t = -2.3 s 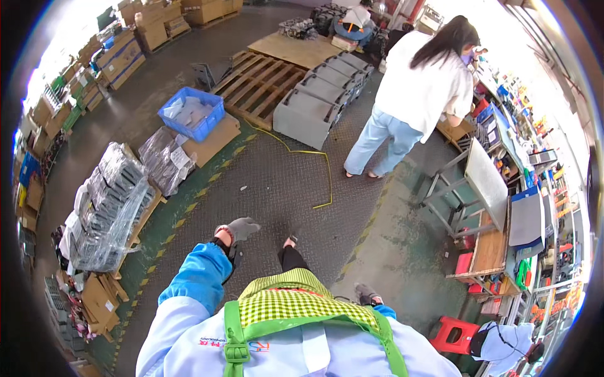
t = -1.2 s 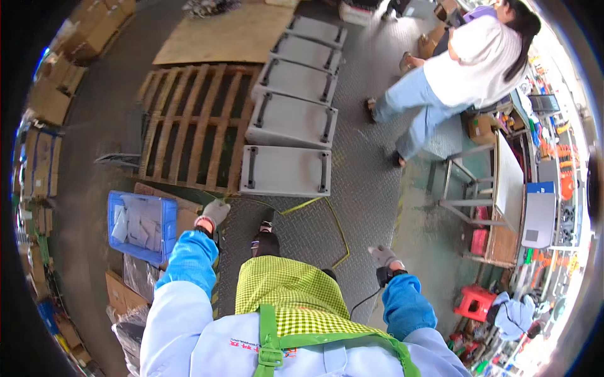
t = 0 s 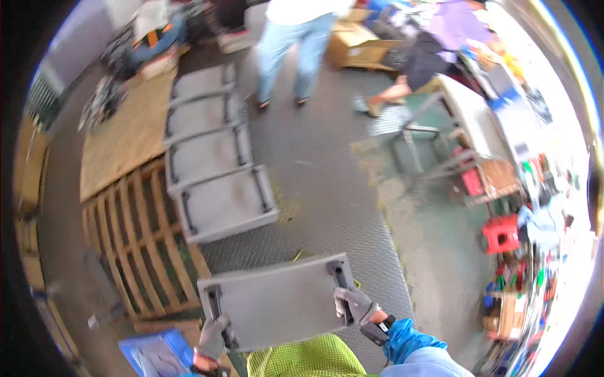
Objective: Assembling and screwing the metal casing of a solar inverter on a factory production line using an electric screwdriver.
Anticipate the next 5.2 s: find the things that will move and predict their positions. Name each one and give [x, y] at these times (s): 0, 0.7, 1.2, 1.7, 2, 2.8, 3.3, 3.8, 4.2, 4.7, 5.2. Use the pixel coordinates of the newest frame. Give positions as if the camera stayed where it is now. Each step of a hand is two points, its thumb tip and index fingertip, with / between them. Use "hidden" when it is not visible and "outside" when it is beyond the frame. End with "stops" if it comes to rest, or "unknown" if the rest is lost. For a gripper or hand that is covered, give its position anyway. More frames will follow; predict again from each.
grey metal inverter with black handles: [278, 303] [391, 360] outside outside outside outside [506, 376] [533, 344] [544, 322] [545, 305] [545, 302]
left hand: [227, 317]/[228, 323] [396, 363]/[385, 367] outside outside outside outside [522, 367]/[520, 366] [546, 334]/[544, 335] [556, 314]/[553, 315] [555, 300]/[554, 299] [555, 294]/[554, 293]
right hand: [337, 291]/[340, 301] outside outside outside outside outside outside unknown

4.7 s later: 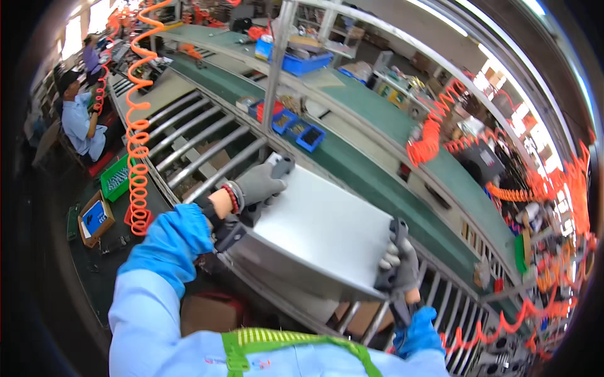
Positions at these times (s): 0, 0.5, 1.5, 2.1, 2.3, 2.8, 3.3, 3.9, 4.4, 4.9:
grey metal inverter with black handles: [316, 236] [297, 226] [317, 225] [334, 215] [333, 217] [318, 217] [319, 220] [331, 220] stops
left hand: [280, 188]/[274, 188] [257, 166]/[254, 163] [267, 171]/[264, 152] [279, 166]/[272, 150] [282, 169]/[275, 154] [276, 168]/[274, 151] [261, 186]/[265, 162] [132, 263]/[129, 253] [131, 228]/[128, 228] [141, 230]/[141, 233]
right hand: [404, 239]/[393, 237] [377, 219]/[367, 219] [387, 233]/[381, 230] [395, 226]/[387, 225] [397, 232]/[389, 231] [383, 256]/[380, 248] [306, 337]/[306, 332] [300, 235]/[309, 214] [307, 232]/[319, 200] [298, 231]/[318, 203]

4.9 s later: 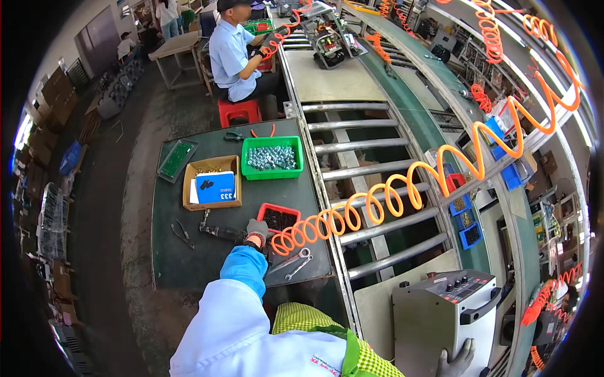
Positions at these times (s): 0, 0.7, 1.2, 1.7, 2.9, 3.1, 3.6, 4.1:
grey metal inverter with black handles: [445, 320] [445, 320] [453, 324] [447, 340] [431, 348] [431, 349] [430, 351] [444, 342]
small red bin of black screws: [278, 220] [235, 219] [321, 312] [414, 248] [466, 263] [464, 259] [470, 257] [473, 251]
left hand: [263, 223]/[260, 225] [218, 226]/[222, 228] [287, 302]/[289, 303] [385, 249]/[387, 252] [459, 260]/[459, 257] [465, 247]/[465, 245] [459, 277]/[460, 278] [447, 284]/[454, 282]
right hand: [445, 351]/[471, 339] [445, 332]/[476, 317] [445, 316]/[463, 301] [443, 324]/[463, 308] [452, 328]/[454, 327] [451, 330]/[451, 327] [444, 340]/[444, 335] [455, 323]/[464, 319]

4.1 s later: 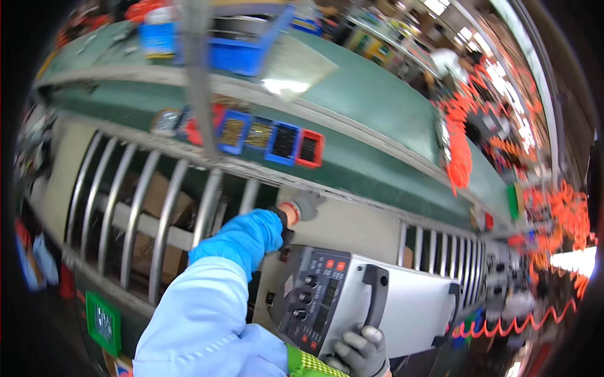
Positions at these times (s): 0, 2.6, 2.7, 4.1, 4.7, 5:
grey metal inverter with black handles: [368, 302] [312, 242] [312, 242] [364, 282] [368, 287] [368, 287]
left hand: [316, 213]/[323, 199] outside outside [151, 354]/[142, 355] [219, 337]/[213, 327] [234, 355]/[231, 345]
right hand: [335, 355]/[341, 347] [396, 246]/[409, 232] [390, 248]/[403, 235] [359, 295]/[370, 280] [367, 363]/[376, 354] [389, 358]/[403, 357]

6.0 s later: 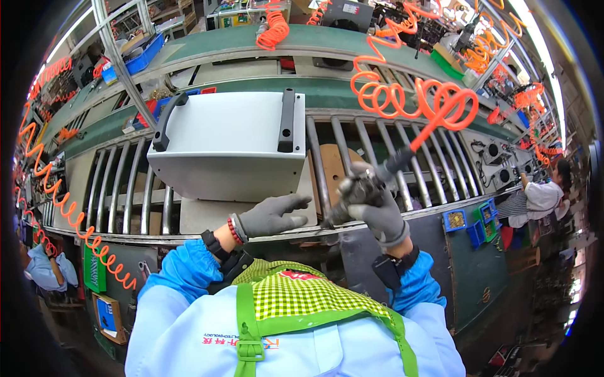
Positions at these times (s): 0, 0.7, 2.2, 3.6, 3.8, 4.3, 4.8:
dark power screwdriver with red-tipped bit and orange coiled hose: [366, 188] [369, 193] [311, 56] [305, 52] [306, 59] [298, 47] [313, 50]
left hand: [303, 219]/[305, 201] [342, 253]/[345, 244] [286, 164]/[292, 124] stops
right hand: [353, 212]/[353, 168] [411, 196]/[358, 146] [302, 94]/[318, 75] [302, 85]/[313, 72] [301, 97]/[312, 77] [290, 98]/[302, 76] [310, 73]/[325, 60]

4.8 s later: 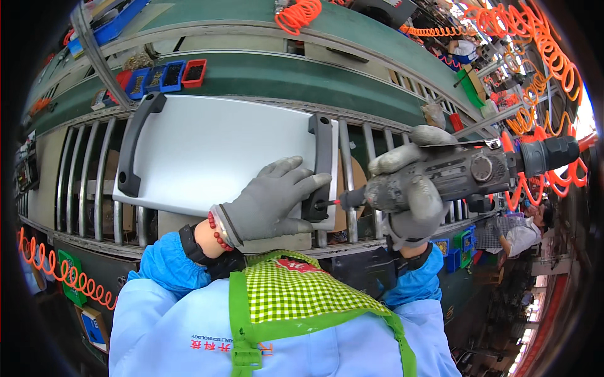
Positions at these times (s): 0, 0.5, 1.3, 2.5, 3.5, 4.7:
grey metal inverter with black handles: [226, 158] [223, 155] [240, 171] [208, 147] [211, 149] [204, 160]
dark power screwdriver with red-tipped bit and orange coiled hose: [453, 174] [466, 114] [424, 83] [393, 97] [394, 68] [427, 55]
left hand: [303, 226]/[324, 176] [286, 191]/[304, 143] [321, 162]/[327, 117] [338, 155]/[346, 127] [339, 146]/[340, 117] [324, 137]/[317, 113]
right hand: [411, 179]/[417, 130] [426, 100]/[444, 66] [387, 76]/[398, 60] [386, 81]/[393, 65] [379, 58]/[384, 51] [417, 46]/[399, 39]

